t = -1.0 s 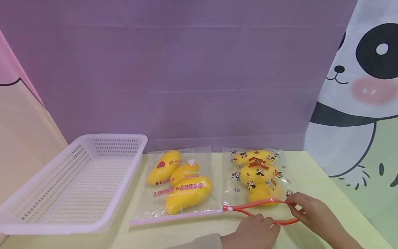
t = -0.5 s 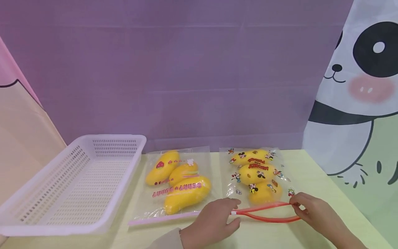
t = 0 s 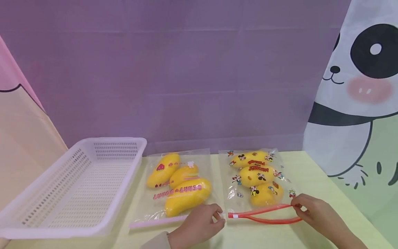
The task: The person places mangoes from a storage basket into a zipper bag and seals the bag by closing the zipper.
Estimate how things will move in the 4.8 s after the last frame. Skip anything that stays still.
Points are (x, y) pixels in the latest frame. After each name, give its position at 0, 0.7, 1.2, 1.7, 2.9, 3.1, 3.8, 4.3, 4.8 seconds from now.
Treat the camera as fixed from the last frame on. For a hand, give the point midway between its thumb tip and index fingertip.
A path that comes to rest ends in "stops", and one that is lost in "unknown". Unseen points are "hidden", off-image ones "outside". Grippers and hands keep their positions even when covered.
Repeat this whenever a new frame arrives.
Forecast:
left hand: (218, 216) (225, 225) (230, 215) (230, 214) (232, 212) (232, 211) (230, 212) stops
right hand: (285, 206) (285, 209) (263, 210) (238, 214) (235, 213) (236, 214) (246, 212) (255, 212) (262, 209)

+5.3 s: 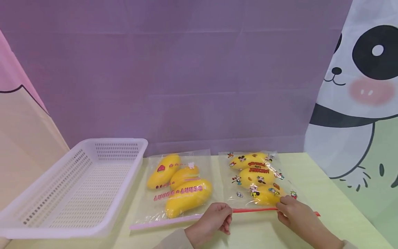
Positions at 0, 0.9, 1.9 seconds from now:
right hand: (270, 211) (289, 207) (307, 209)

